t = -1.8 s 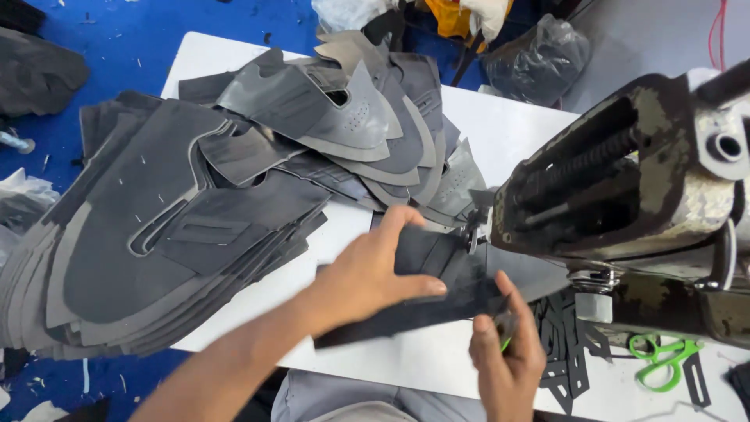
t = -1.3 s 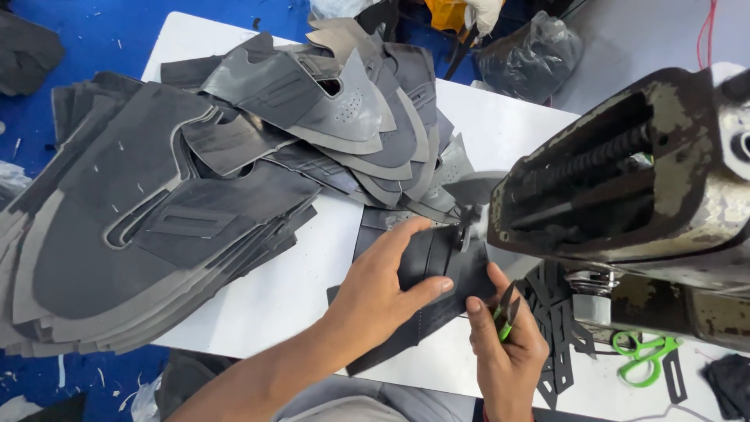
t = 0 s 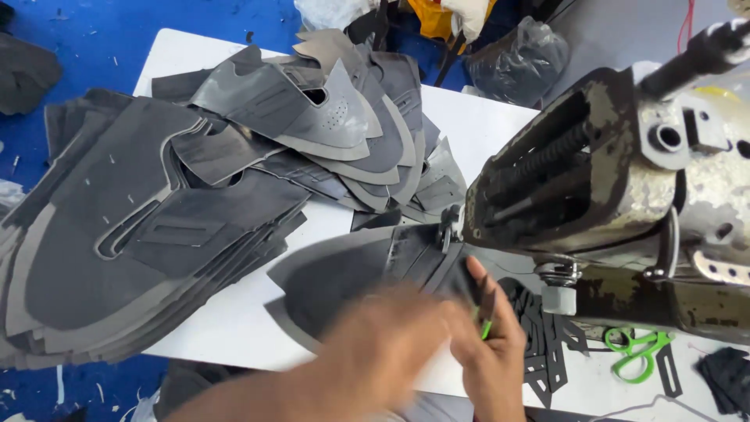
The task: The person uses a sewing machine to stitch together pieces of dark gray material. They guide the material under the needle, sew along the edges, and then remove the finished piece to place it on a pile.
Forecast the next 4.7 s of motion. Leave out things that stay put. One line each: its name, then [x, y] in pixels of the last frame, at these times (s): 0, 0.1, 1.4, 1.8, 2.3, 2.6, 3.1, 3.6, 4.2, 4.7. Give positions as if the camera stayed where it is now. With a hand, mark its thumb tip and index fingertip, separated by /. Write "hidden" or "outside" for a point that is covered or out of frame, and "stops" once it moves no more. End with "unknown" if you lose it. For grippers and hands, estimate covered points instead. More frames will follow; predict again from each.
green thread snips: [485, 314] [493, 303] [494, 259] [507, 268] [524, 280] [524, 285] [495, 323] [473, 326] [503, 266] [526, 266]
dark gray shoe upper: [398, 272] [410, 273] [405, 252] [399, 237] [426, 241] [431, 241] [425, 250] [421, 242] [409, 225] [411, 213]
left hand: [441, 343]/[438, 318] [408, 253]/[388, 196] [423, 209]/[422, 165] [435, 197]/[466, 165] [432, 274]/[417, 246] [435, 270]/[423, 249] [421, 247]/[414, 243] [415, 276]/[404, 208] [414, 236]/[409, 172] [419, 197]/[412, 135]
right hand: [448, 307]/[469, 263] [459, 298]/[473, 259] [471, 238]/[471, 232] [513, 242]/[514, 227] [497, 268]/[523, 255] [499, 274]/[520, 254] [461, 309]/[477, 273] [446, 313]/[465, 278] [475, 248]/[478, 252] [502, 256]/[492, 245]

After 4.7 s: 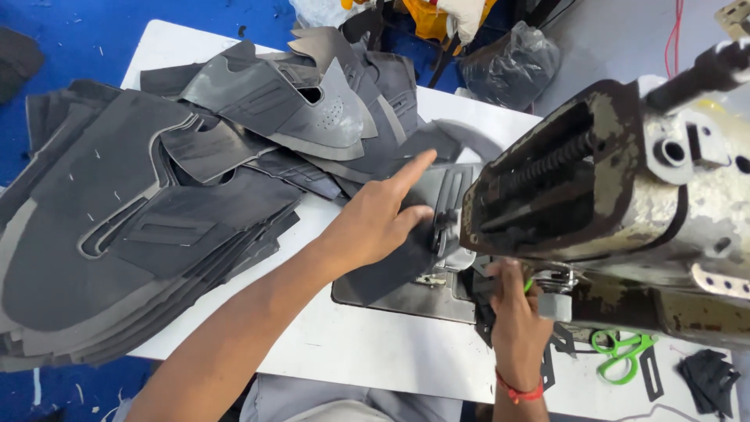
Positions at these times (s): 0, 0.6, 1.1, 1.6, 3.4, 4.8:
green thread snips: [526, 284] [492, 260] [523, 303] [562, 356] outside outside
dark gray shoe upper: [108, 213] [108, 213] [108, 213] [108, 213] [455, 398] [439, 393]
black slotted strip: hidden hidden hidden [515, 323] [465, 401] [442, 393]
right hand: [502, 273]/[493, 261] [478, 255]/[489, 244] [464, 240]/[471, 221] [531, 349]/[530, 335] outside/[481, 411] outside/[458, 395]

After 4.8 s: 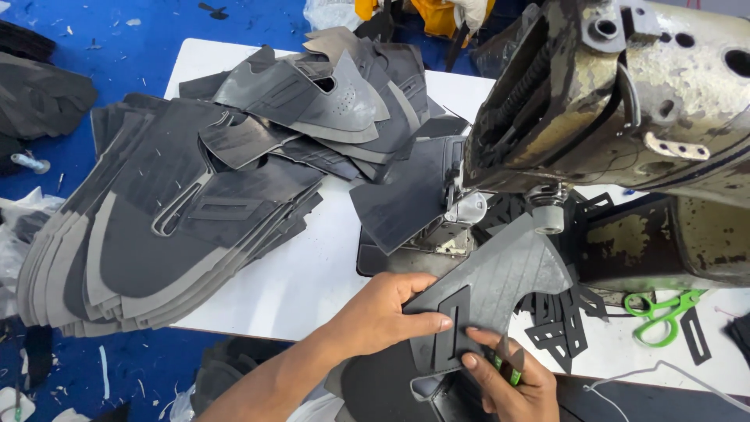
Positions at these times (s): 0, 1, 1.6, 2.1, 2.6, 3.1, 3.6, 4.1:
green thread snips: [507, 363] [472, 290] [474, 244] [472, 234] [469, 211] [549, 281] [478, 324] [430, 353]
dark gray shoe upper: [408, 190] [408, 190] [408, 190] [408, 190] [408, 190] [408, 190] [408, 190] [365, 187]
dark gray shoe upper: [451, 334] [413, 278] [401, 248] [401, 240] [398, 223] [424, 205] [427, 193] [425, 204]
black slotted strip: [451, 328] [409, 255] [408, 213] [409, 195] [408, 175] [403, 164] [398, 153] [394, 174]
left hand: [446, 325]/[451, 310] [421, 226]/[414, 224] [420, 185]/[412, 184] [425, 198]/[412, 160] [417, 193]/[418, 149] [405, 183]/[386, 147] [398, 178]/[369, 188] [362, 135]/[368, 142]
right hand: [467, 362]/[472, 338] [432, 291]/[439, 266] [436, 245]/[442, 224] [436, 233]/[453, 226] [434, 207]/[452, 201] [502, 240]/[519, 241] unknown

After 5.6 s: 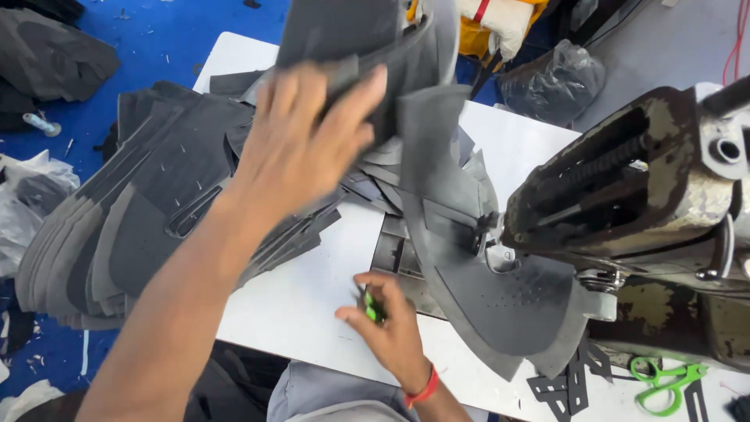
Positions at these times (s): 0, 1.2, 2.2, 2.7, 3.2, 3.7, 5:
green thread snips: [369, 304] [520, 305] [552, 360] [526, 308] [535, 289] [530, 264] [514, 339]
dark gray shoe upper: [357, 64] [337, 100] stops
dark gray shoe upper: [469, 246] [457, 261] [429, 281] [442, 283] [445, 280] [438, 252] [460, 260]
black slotted strip: [450, 227] [478, 250] [465, 277] [478, 271] [483, 256] [481, 218] [446, 188]
left hand: [363, 145]/[376, 95] [472, 267]/[446, 207] [482, 350]/[488, 369] [459, 265]/[454, 221] [465, 249]/[461, 208] [466, 208]/[469, 171] [466, 248]/[468, 236]
right hand: [350, 304]/[361, 283] [487, 295]/[511, 266] [532, 336]/[539, 317] [488, 302]/[515, 269] [505, 281]/[519, 256] [508, 247]/[507, 254] [484, 322]/[497, 302]

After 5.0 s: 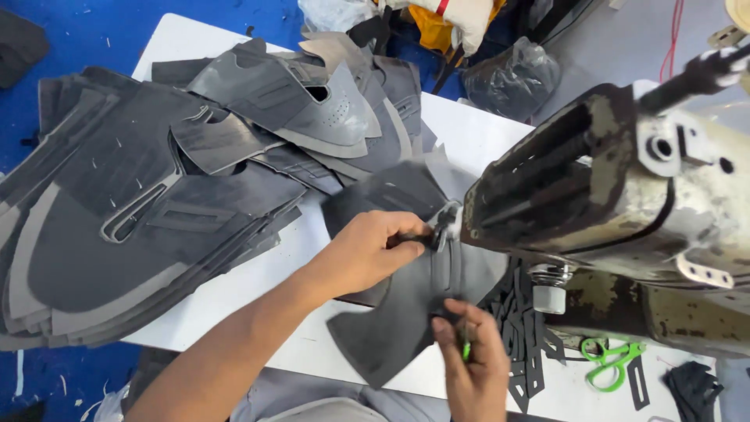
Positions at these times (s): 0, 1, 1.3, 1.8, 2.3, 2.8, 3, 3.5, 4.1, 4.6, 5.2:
green thread snips: [465, 342] [495, 276] [500, 279] [494, 306] hidden hidden hidden hidden [542, 343] outside outside
dark gray shoe upper: [416, 264] [402, 232] [404, 223] [412, 195] [392, 206] stops
dark gray shoe upper: [129, 202] [129, 202] [129, 202] [129, 202] [129, 202] [111, 182] [113, 175] [109, 184] [117, 196] outside [400, 372]
black slotted strip: [404, 190] [400, 176] [409, 159] [424, 128] [421, 144] stops
black slotted strip: hidden hidden hidden hidden hidden hidden hidden hidden [515, 346] [480, 398] [425, 384]
left hand: [420, 253]/[423, 240] [409, 236]/[413, 173] [417, 216]/[425, 159] [394, 207]/[386, 154] [70, 171]/[9, 136] [95, 175]/[32, 172] [90, 169]/[26, 154] [94, 179]/[37, 177] [106, 172]/[25, 122] [225, 421]/[226, 374] [403, 363]/[425, 338]
right hand: [438, 325]/[451, 305] [473, 256]/[470, 258] [480, 258]/[475, 266] [477, 291]/[483, 285] [472, 247]/[478, 240] [461, 234]/[469, 222] [461, 223]/[469, 212] [479, 241]/[481, 235] [510, 349]/[519, 354] [484, 405]/[486, 393] [440, 414]/[455, 392]

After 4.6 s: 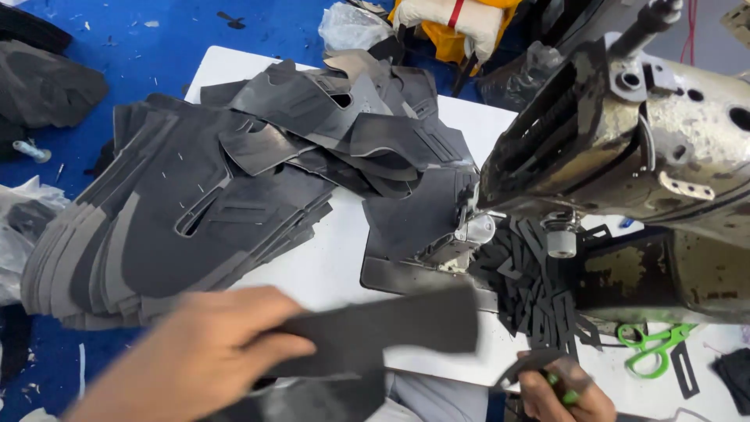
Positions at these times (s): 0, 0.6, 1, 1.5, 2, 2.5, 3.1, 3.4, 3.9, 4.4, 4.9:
green thread snips: [562, 389] [519, 391] [496, 364] [524, 343] [494, 352] [493, 349] [486, 311] [481, 289] [485, 257] [482, 249] [488, 220]
dark gray shoe upper: [334, 358] [443, 340] [444, 334] [442, 328] [441, 330] [444, 328] [436, 295] [424, 276] [415, 265] [414, 255] [418, 236]
black slotted strip: [524, 365] [468, 351] [452, 328] [443, 315] [442, 319] [446, 317] [440, 277] [433, 252] [433, 233] [436, 217] [442, 191]
left hand: [301, 343]/[298, 311] [445, 313]/[463, 294] [437, 315]/[463, 286] [442, 306]/[453, 282] [442, 306]/[451, 285] [446, 306]/[455, 282] [449, 247]/[434, 249] [444, 222]/[427, 229] [442, 206]/[432, 209] [443, 213]/[439, 168] [440, 198]/[445, 155]
right hand: [528, 370]/[530, 360] [486, 378]/[499, 357] [464, 353]/[476, 332] [501, 335]/[502, 325] [464, 347]/[464, 329] [458, 348]/[462, 319] [451, 310]/[457, 282] [444, 283]/[453, 257] [451, 253]/[455, 232] [450, 244]/[467, 237] [456, 213]/[475, 209]

